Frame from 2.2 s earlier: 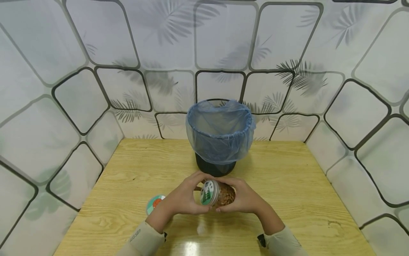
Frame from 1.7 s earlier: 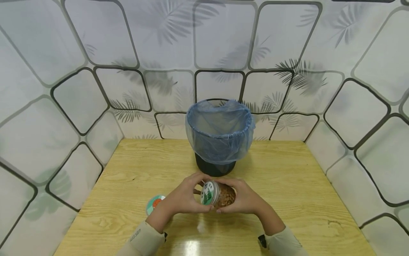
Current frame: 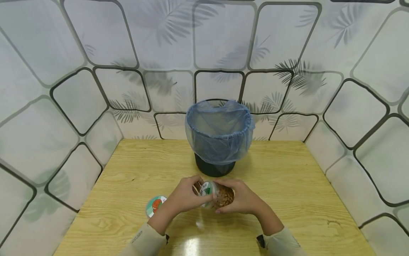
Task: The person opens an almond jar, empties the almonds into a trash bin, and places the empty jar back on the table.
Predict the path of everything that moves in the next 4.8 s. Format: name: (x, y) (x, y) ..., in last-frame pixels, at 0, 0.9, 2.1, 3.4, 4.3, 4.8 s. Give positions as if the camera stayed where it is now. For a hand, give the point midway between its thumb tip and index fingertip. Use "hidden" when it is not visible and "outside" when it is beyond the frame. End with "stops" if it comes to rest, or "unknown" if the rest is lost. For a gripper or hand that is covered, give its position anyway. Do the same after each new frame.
jar lid with green and white label: (206, 193) (199, 187) (197, 198) (194, 207) stops
left hand: (211, 193) (205, 189) (200, 198) (201, 166) (200, 135) (211, 119)
right hand: (213, 195) (218, 194) (222, 193) (225, 191) stops

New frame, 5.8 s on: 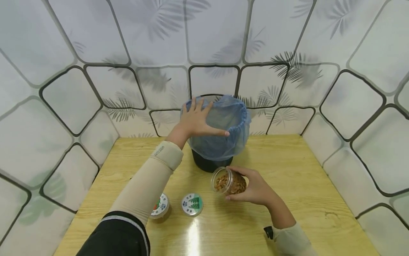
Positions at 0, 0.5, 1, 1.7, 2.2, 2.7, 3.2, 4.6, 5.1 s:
clear plastic almond jar: (229, 181) (239, 170) (244, 163) (254, 145) (256, 133) (258, 122) (255, 112) (249, 107) (246, 106)
right hand: (226, 182) (236, 170) (243, 163) (253, 147) (256, 132) (257, 119) (254, 111) (246, 108) (243, 107)

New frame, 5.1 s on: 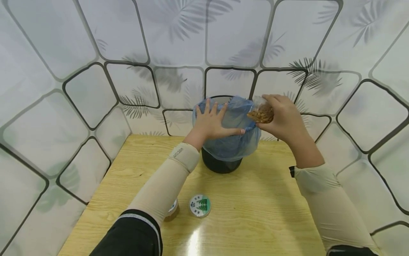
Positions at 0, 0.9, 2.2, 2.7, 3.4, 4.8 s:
clear plastic almond jar: (262, 110) (259, 109) (258, 109) (257, 109) (256, 108) (252, 109)

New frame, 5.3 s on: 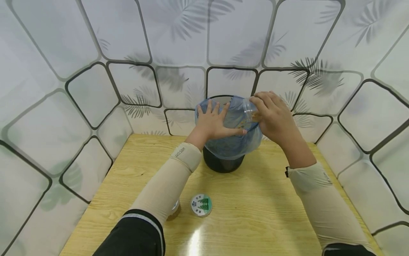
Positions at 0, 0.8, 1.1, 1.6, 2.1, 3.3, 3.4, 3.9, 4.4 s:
clear plastic almond jar: (253, 109) (251, 109) (251, 109) (252, 104) (255, 105) (264, 111) (265, 111) (273, 120) (274, 126)
right hand: (259, 105) (251, 106) (253, 106) (256, 100) (259, 102) (265, 106) (265, 107) (274, 115) (274, 122)

